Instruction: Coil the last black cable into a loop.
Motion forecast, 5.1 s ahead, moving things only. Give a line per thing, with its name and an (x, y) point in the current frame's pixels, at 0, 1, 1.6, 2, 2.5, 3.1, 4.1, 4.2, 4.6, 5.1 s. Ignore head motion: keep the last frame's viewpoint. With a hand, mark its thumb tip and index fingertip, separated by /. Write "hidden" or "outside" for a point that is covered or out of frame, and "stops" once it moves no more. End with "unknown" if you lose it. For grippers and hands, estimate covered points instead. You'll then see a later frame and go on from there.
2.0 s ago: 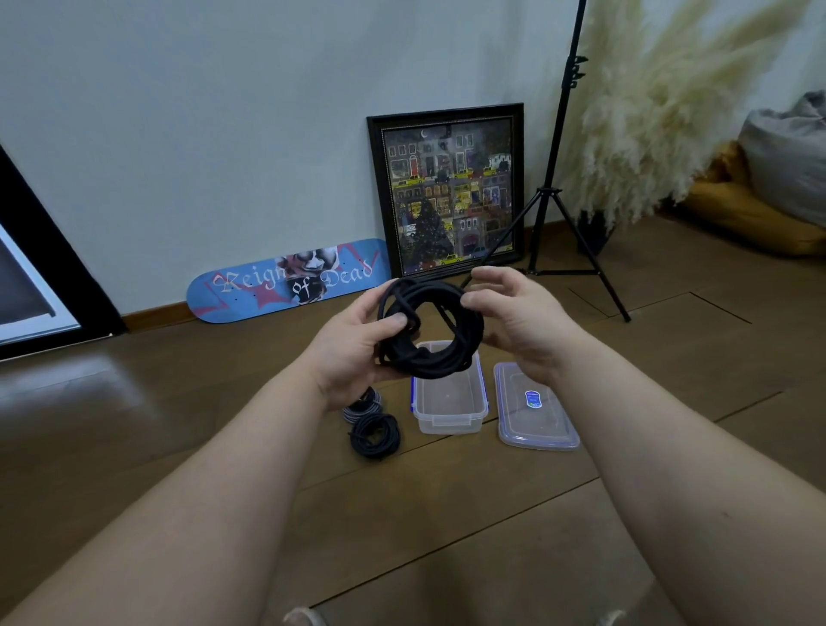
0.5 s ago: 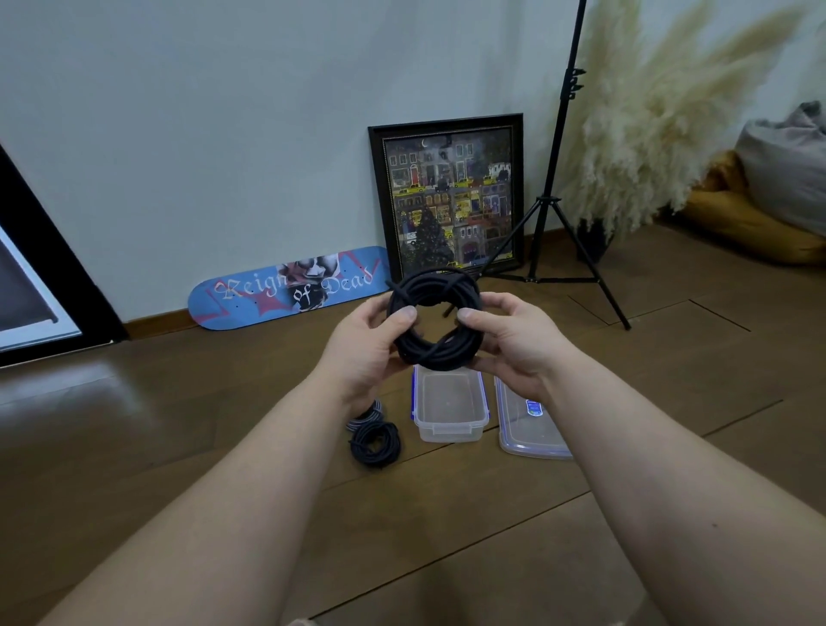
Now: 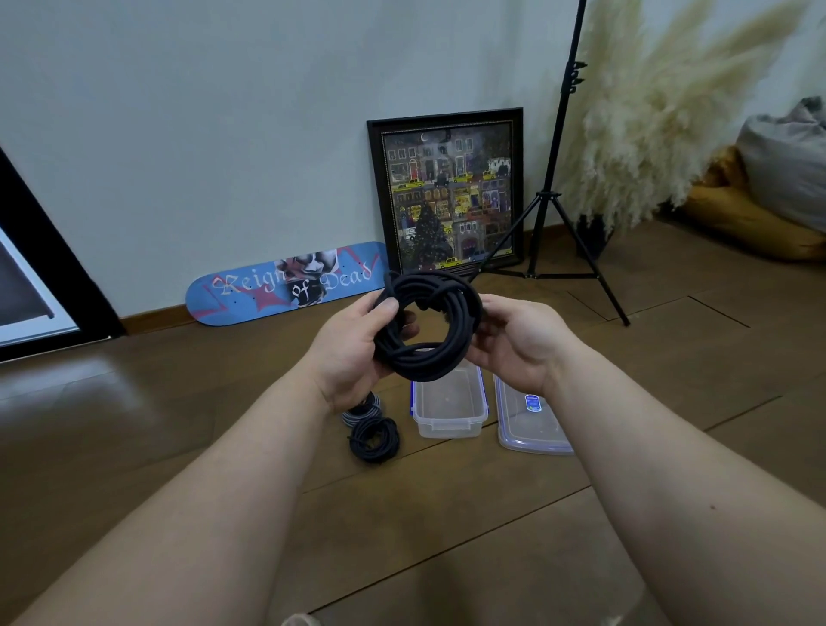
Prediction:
black coiled cable: (427, 325) (426, 329) (431, 332) (432, 342) (431, 346) (426, 363) (439, 352) (440, 352) (434, 355) (418, 336)
left hand: (394, 300)/(417, 289) (399, 308)/(401, 284) (402, 310)/(408, 291) (427, 330)/(410, 298) (416, 331)/(413, 319) (428, 348)/(423, 309) (428, 331)/(436, 293) (426, 327)/(438, 294) (415, 307)/(430, 291) (402, 319)/(404, 318)
right hand: (475, 307)/(452, 303) (482, 303)/(461, 292) (442, 303)/(447, 305) (445, 313)/(448, 314) (430, 322)/(448, 292) (426, 335)/(436, 321) (449, 341)/(443, 304) (449, 341)/(445, 302) (438, 332)/(443, 301) (439, 334)/(443, 329)

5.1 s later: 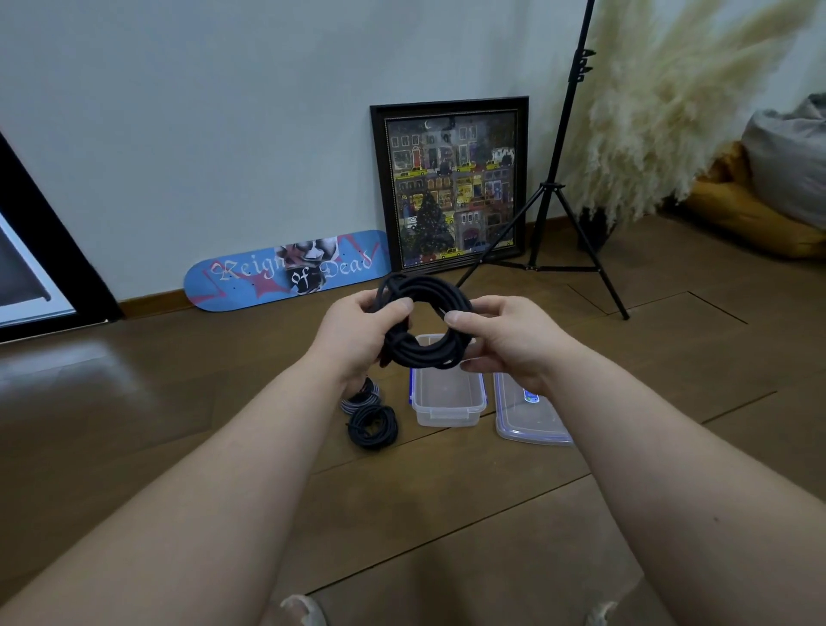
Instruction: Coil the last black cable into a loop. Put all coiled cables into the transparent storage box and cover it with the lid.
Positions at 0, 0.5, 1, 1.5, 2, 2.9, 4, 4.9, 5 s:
black coiled cable: (423, 321) (431, 306) (443, 310) (447, 318) (461, 340) (438, 373) (439, 364) stops
thick black coiled cable: (373, 427) (373, 427) (373, 427) (373, 427) (373, 427) (373, 427) (373, 427) (408, 376) (431, 376)
left hand: (407, 304)/(409, 304) (398, 299)/(407, 303) (416, 315)/(421, 312) (431, 331)/(429, 333) (416, 356)/(402, 350) (410, 395)/(410, 378) (363, 391)/(358, 390) (399, 372)/(381, 366) (415, 374)/(404, 366)
right hand: (444, 319)/(448, 316) (461, 298)/(464, 301) (466, 320)/(477, 298) (461, 327)/(464, 312) (470, 351)/(472, 352) (452, 373)/(455, 373) (411, 386)/(401, 376) (430, 377)/(427, 370) (453, 379)/(447, 373)

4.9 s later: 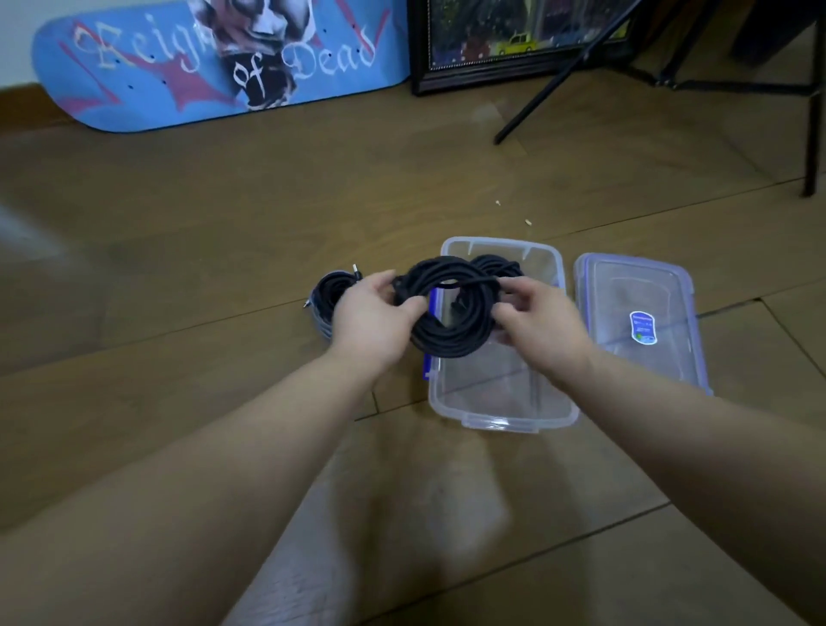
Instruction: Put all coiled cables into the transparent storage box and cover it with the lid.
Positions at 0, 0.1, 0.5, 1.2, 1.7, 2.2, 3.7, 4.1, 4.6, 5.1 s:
thick black coiled cable: (447, 307) (493, 305) (501, 326) (499, 325) (499, 325) (500, 318) (509, 305) (499, 302) stops
gray coiled cable: (325, 310) (325, 310) (325, 310) (325, 310) (325, 310) (325, 310) (325, 310) (325, 310) (342, 309) (350, 349)
small black coiled cable with metal plugs: (333, 293) (333, 293) (333, 293) (333, 293) (333, 293) (333, 293) (333, 293) (333, 293) (340, 299) (324, 360)
left hand: (428, 296)/(390, 272) (458, 299)/(435, 273) (488, 320)/(472, 303) (497, 277)/(488, 272) (490, 283)/(488, 273) (481, 303)/(479, 277) (491, 318)/(485, 257) (349, 293)/(323, 258) (329, 293)/(310, 296) (314, 366)/(309, 357)
right hand: (492, 311)/(480, 287) (535, 314)/(517, 292) (518, 340)/(522, 311) (518, 293)/(515, 281) (519, 285)/(518, 269) (517, 324)/(524, 306) (515, 305)/(538, 249) (400, 290)/(402, 262) (360, 302)/(384, 292) (361, 334)/(367, 349)

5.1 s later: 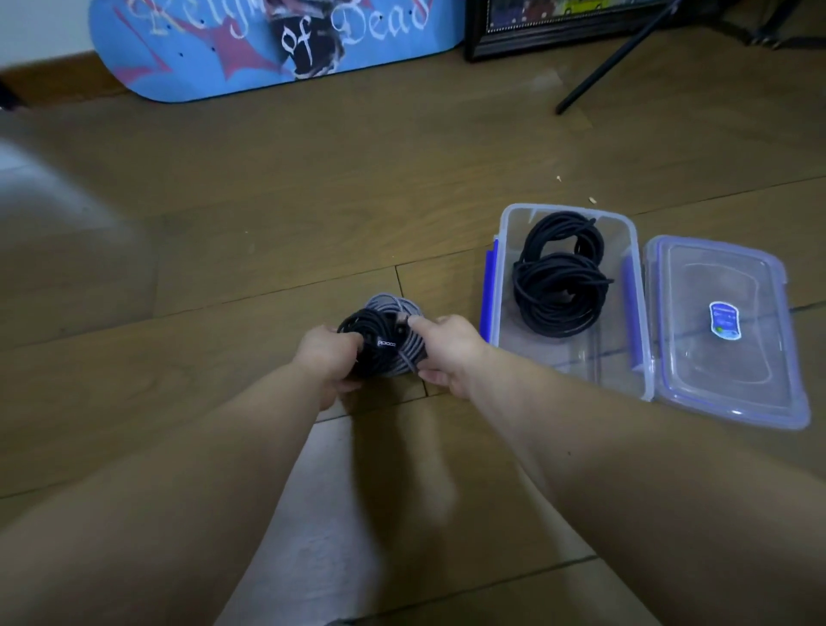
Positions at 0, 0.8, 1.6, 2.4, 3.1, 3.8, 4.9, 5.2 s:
thick black coiled cable: (560, 294) (560, 294) (560, 294) (560, 294) (560, 294) (563, 285) (546, 278) (524, 290)
gray coiled cable: (398, 332) (558, 301) (561, 367) stops
small black coiled cable with metal plugs: (369, 342) (470, 297) (571, 310) (625, 346) (618, 357) stops
left hand: (360, 347)/(353, 338) (451, 299)/(453, 284) (560, 302)/(561, 291) (607, 360)/(636, 344) (575, 366)/(558, 324) (556, 318)/(547, 258) (560, 298)/(550, 247) (691, 286)/(686, 224)
right hand: (409, 317)/(413, 333) (577, 305)/(570, 274) (623, 281)/(611, 277) (628, 335)/(617, 314) (610, 390)/(598, 380) (593, 285)/(600, 254) (575, 272)/(583, 242) (713, 289)/(732, 243)

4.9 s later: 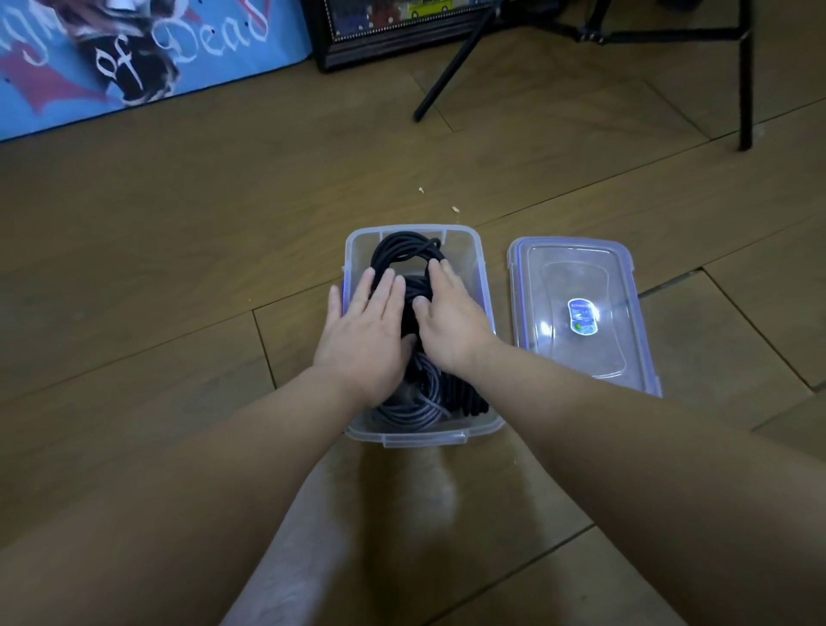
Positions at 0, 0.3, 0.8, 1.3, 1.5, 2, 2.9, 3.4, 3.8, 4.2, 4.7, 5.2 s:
thick black coiled cable: (414, 294) (397, 309) (397, 309) (397, 309) (397, 309) hidden hidden hidden hidden hidden hidden hidden
clear lid with blue rim and sticker: (582, 318) (582, 318) (585, 319) (604, 304) (603, 256) (423, 311) stops
left hand: (412, 322)/(397, 269) (523, 297)/(511, 233) (571, 334)/(528, 303) (599, 309)/(548, 270) (583, 265)/(536, 224) (389, 335)/(367, 282) (391, 344)/(367, 288) (442, 358)/(426, 296) (445, 359)/(427, 295) (445, 357)/(431, 296) (392, 320)/(321, 308) (377, 311)/(375, 301)
right hand: (422, 293)/(432, 258) (548, 294)/(561, 244) (592, 336)/(607, 307) (603, 321)/(628, 296) (604, 281)/(634, 251) (435, 342)/(458, 293) (465, 332)/(462, 299) (472, 330)/(540, 299) (487, 329)/(488, 322) (489, 321)/(507, 304) (410, 349)/(418, 292) (408, 350)/(416, 294)

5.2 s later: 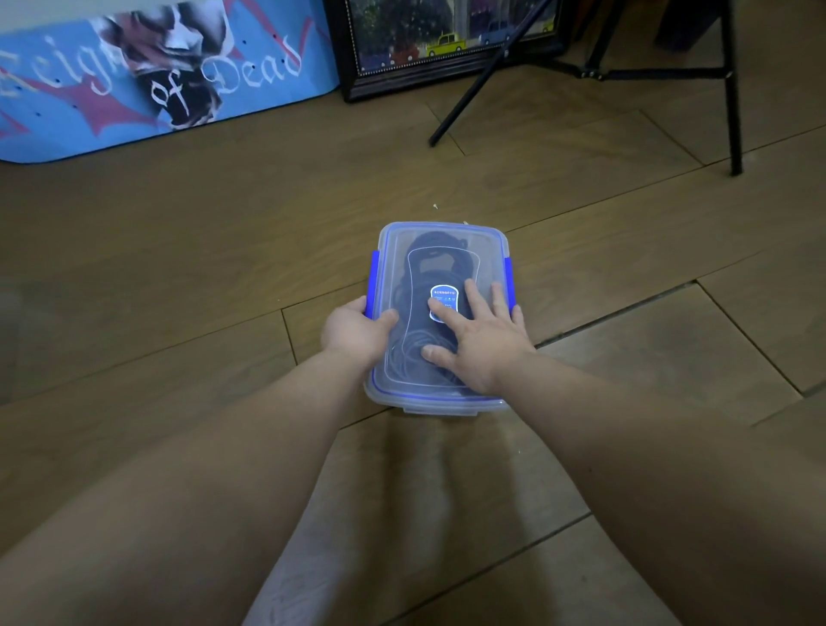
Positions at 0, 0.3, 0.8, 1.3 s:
clear lid with blue rim and sticker: (443, 310) (443, 310) (444, 311) (461, 294)
transparent storage box with blue latches: (441, 325) (441, 325) (443, 325) (460, 306)
left hand: (395, 310)/(394, 302) (389, 308)/(386, 303) (416, 353)/(405, 303) (434, 339)/(421, 291)
right hand: (423, 344)/(430, 296) (423, 344)/(430, 296) (434, 361)/(451, 302) (458, 346)/(476, 294)

